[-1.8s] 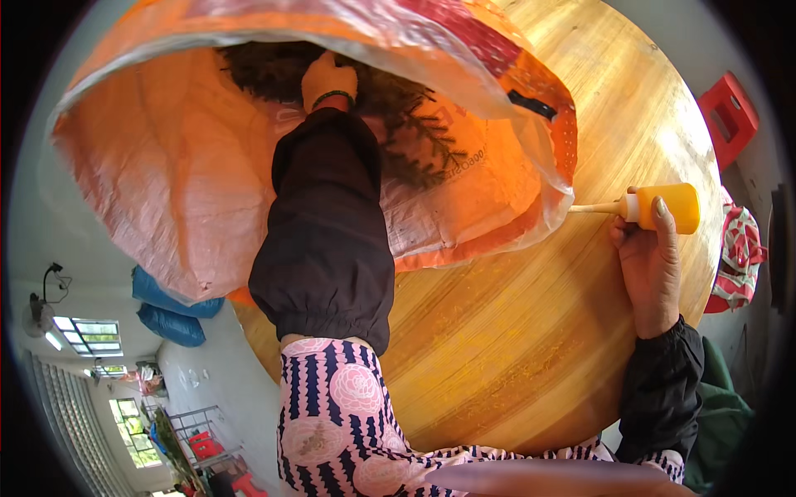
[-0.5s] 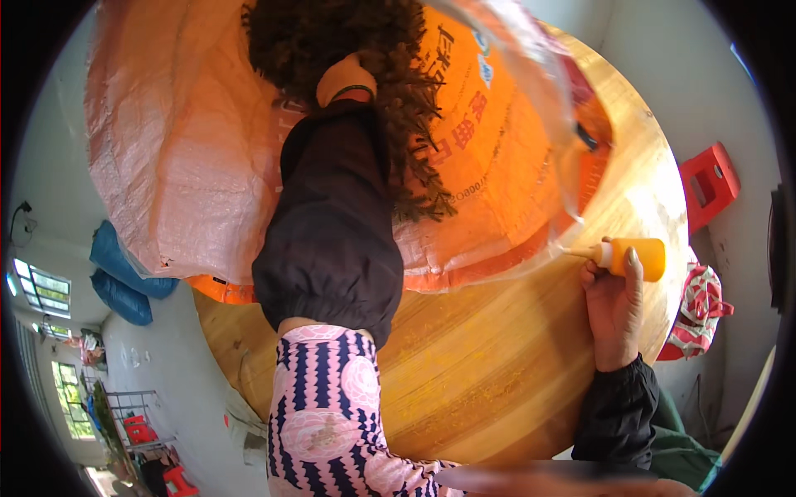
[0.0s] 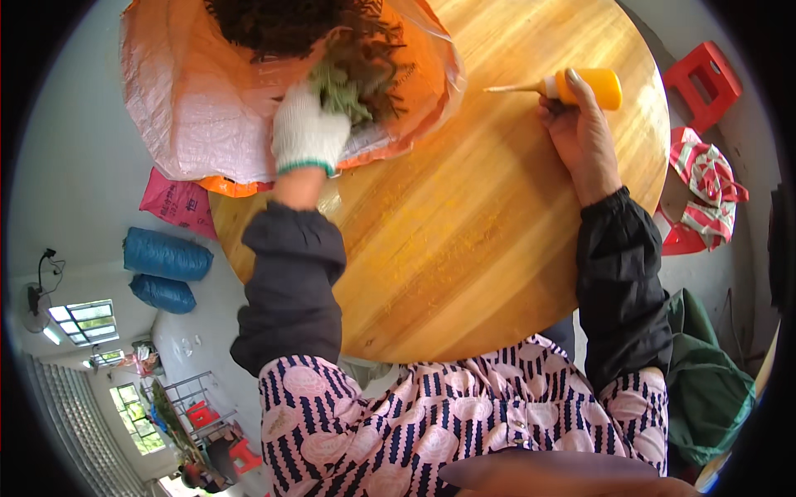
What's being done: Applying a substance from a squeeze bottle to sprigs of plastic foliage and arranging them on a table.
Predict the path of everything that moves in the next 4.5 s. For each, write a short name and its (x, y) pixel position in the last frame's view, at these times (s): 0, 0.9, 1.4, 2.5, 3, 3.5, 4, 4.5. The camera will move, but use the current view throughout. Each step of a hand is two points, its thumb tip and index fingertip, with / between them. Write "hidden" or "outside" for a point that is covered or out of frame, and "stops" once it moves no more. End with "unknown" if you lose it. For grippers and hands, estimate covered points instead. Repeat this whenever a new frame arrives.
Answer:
yellow squeeze bottle: (585, 88) (628, 181) (567, 244) (506, 317) (465, 329) (450, 340) (463, 356) (451, 352)
bunch of plastic fir sprigs: (353, 77) (352, 196) (418, 275) stops
green plastic fir sprig: hidden (358, 229) (397, 286) (405, 295) (396, 287) (395, 280) (403, 288) hidden
left hand: (348, 102)/(329, 72) (366, 241)/(322, 216) (379, 288)/(355, 248) (420, 296)/(345, 264) (422, 295)/(349, 256) (427, 290)/(355, 252) (424, 305)/(368, 259) unknown
right hand: (572, 74)/(561, 75) (632, 175)/(607, 153) (569, 244)/(541, 220) (457, 334)/(467, 285) (419, 338)/(421, 316) (407, 344)/(410, 326) (417, 351)/(423, 331) (415, 345)/(409, 329)

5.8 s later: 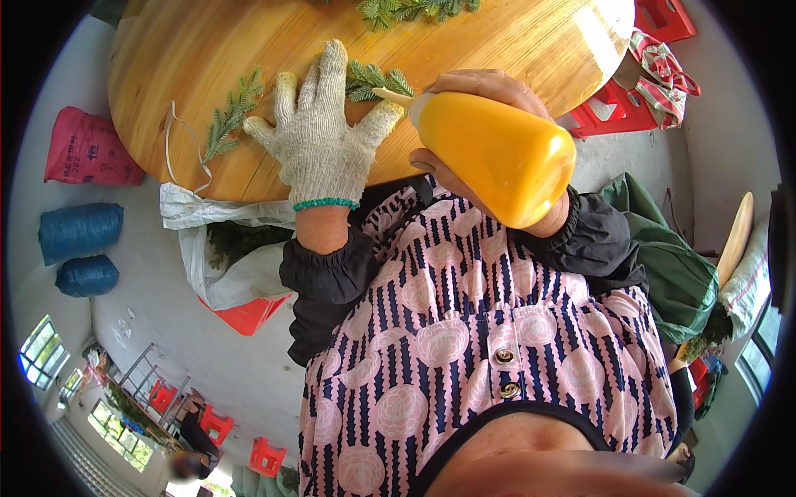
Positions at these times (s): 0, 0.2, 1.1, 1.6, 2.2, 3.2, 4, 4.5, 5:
yellow squeeze bottle: (494, 152) (485, 139) (519, 174) (518, 173) (549, 184) (563, 169) (587, 134) (577, 108) (588, 104)
green plastic fir sprig: (373, 82) (375, 79) (382, 81) (378, 80) (385, 79) (385, 61) hidden hidden hidden
green plastic fir sprig: (233, 114) (233, 114) (233, 114) (233, 114) (233, 114) (233, 114) (233, 114) (270, 73) (364, 44)
left hand: (394, 111)/(334, 47) (397, 108)/(338, 45) (395, 106)/(340, 43) (396, 111)/(338, 47) (393, 105)/(342, 42) (391, 83)/(342, 26) (192, 96)/(155, 77) (238, 70)/(245, 60) (299, 68)/(261, 42)
right hand: (417, 155)/(437, 84) (418, 144)/(434, 76) (451, 168)/(475, 111) (448, 166)/(475, 105) (470, 174)/(507, 119) (494, 154)/(518, 123) (563, 128)/(554, 93) (552, 104)/(537, 68) (571, 93)/(560, 69)

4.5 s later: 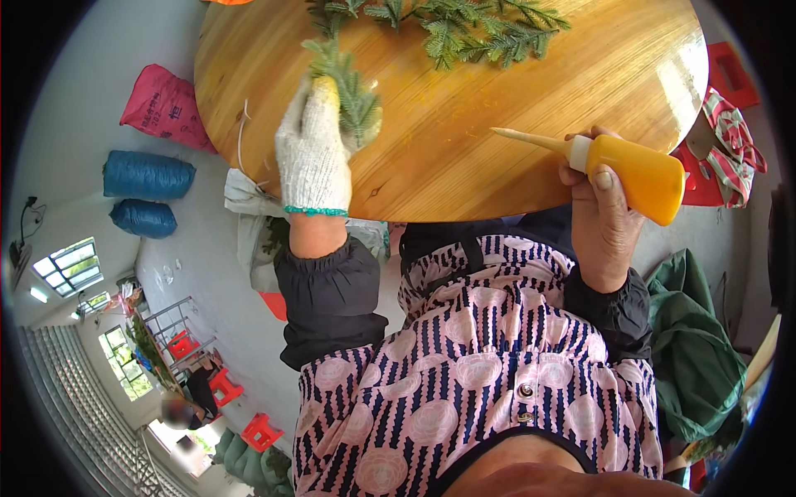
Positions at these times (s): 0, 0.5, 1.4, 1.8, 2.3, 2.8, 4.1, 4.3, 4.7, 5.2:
yellow squeeze bottle: (629, 174) (642, 170) (543, 86) (553, 112) (564, 114) (591, 133) (622, 139) (631, 134) (647, 118) (640, 110)
green plastic fir sprig: (348, 93) (437, 82) (455, 80) (455, 77) (457, 77) (466, 85) (441, 83) (428, 82) (412, 86) hidden
left hand: (318, 86)/(327, 75) (374, 95)/(342, 64) (469, 98)/(417, 32) (476, 99)/(424, 34) (462, 102)/(432, 32) (473, 105)/(429, 36) (429, 103)/(399, 38) (418, 102)/(388, 38) (371, 94)/(371, 65) (346, 8)/outside
right hand: (604, 168)/(597, 127) (626, 157)/(620, 130) (468, 102)/(487, 61) (484, 122)/(494, 81) (497, 123)/(477, 114) (520, 133)/(524, 100) (567, 133)/(578, 104) (580, 122)/(585, 91) (632, 101)/(624, 85) (620, 95)/(611, 80)

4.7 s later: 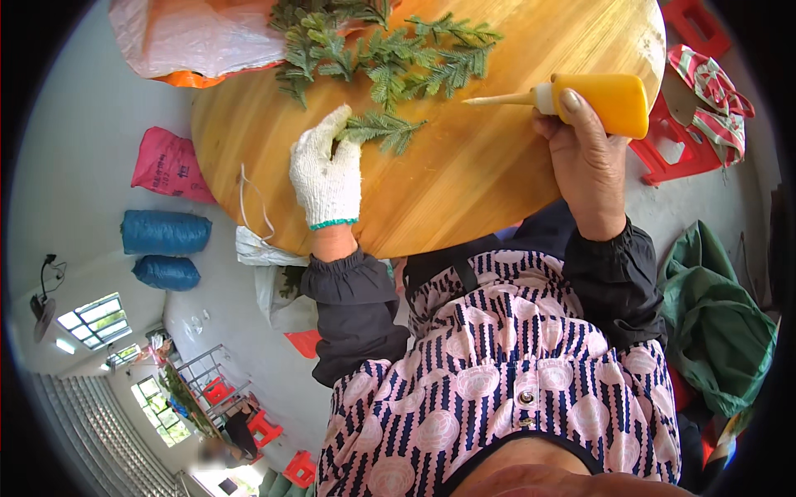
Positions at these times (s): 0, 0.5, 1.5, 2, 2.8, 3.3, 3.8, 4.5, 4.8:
yellow squeeze bottle: (595, 103) (589, 96) (599, 95) (608, 96) (525, 60) (519, 77) (494, 75) (498, 70) (504, 74)
green plastic fir sprig: hidden hidden (337, 96) (390, 115) (421, 105) (428, 108) (422, 101) (423, 100) (430, 98)
branched plastic fir sprig: (317, 52) (317, 52) (305, 122) (326, 110) (326, 110) (326, 110) (326, 110) (315, 112) (317, 107)
left hand: (346, 143)/(341, 116) (305, 69)/(272, 41) (362, 140)/(349, 116) (358, 140)/(328, 107) (407, 115)/(358, 74) (402, 110)/(357, 72) (408, 109)/(356, 68) (412, 105)/(350, 62) (413, 105)/(373, 58)
right hand: (573, 91)/(565, 76) (563, 89)/(555, 75) (577, 86)/(565, 68) (594, 89)/(587, 65) (475, 81)/(471, 63) (467, 106)/(463, 65) (448, 110)/(440, 75) (455, 96)/(449, 56) (458, 96)/(457, 55)

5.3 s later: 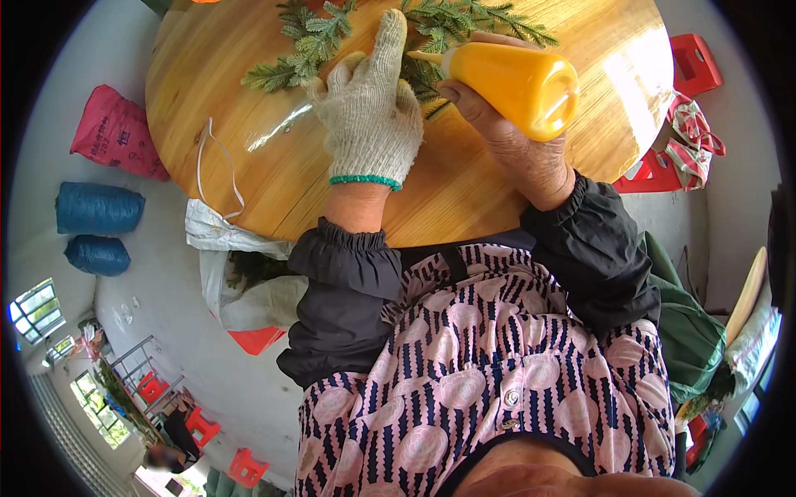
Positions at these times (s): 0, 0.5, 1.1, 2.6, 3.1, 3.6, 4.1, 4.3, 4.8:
yellow squeeze bottle: (512, 84) (510, 91) (521, 90) (529, 78) (534, 96) (538, 116) (537, 128) (543, 137) (545, 141)
green plastic fir sprig: (420, 77) (418, 67) (428, 69) (435, 63) (430, 64) (429, 68) stops
left hand: (395, 89)/(394, 21) (407, 82)/(394, 13) (413, 79)/(400, 14) (423, 75)/(407, 12) (416, 78)/(402, 14) (418, 76)/(401, 17) (417, 74)/(401, 17) (417, 76)/(404, 15) (413, 75)/(397, 15)
right hand: (442, 92)/(470, 43) (438, 97)/(471, 46) (457, 92)/(475, 51) (457, 77)/(489, 37) (461, 94)/(488, 46) (463, 114)/(488, 68) (467, 123)/(492, 70) (474, 127)/(493, 82) (474, 128)/(496, 82)

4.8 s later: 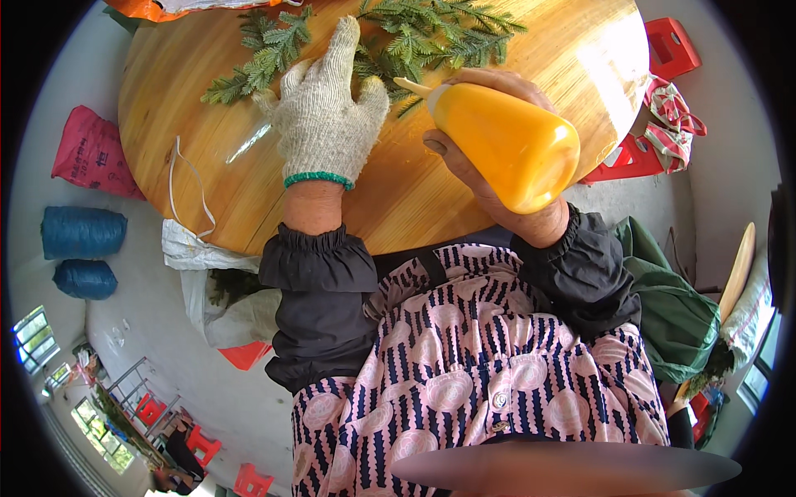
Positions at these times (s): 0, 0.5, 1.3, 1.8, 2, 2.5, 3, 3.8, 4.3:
yellow squeeze bottle: (506, 140) (519, 162) (551, 176) (561, 177) (546, 166) (539, 176) (558, 182) (600, 155) (589, 123)
green plastic fir sprig: (382, 73) (380, 75) (375, 84) (358, 82) (361, 85) (391, 87) (390, 87) (384, 92) (297, 117)
left hand: (371, 84)/(353, 25) (365, 84)/(353, 24) (353, 86)/(337, 29) (337, 87)/(325, 32) (336, 83)/(321, 31) (385, 99)/(409, 54) (380, 95)/(406, 52) (380, 101)/(412, 49) (290, 148)/(292, 90)
right hand: (433, 134)/(452, 85) (446, 150)/(464, 104) (478, 158)/(494, 124) (471, 168)/(496, 134) (461, 162)/(485, 130) (474, 165)/(486, 137) (474, 173)/(502, 139) (547, 141)/(554, 109) (566, 106)/(569, 91)

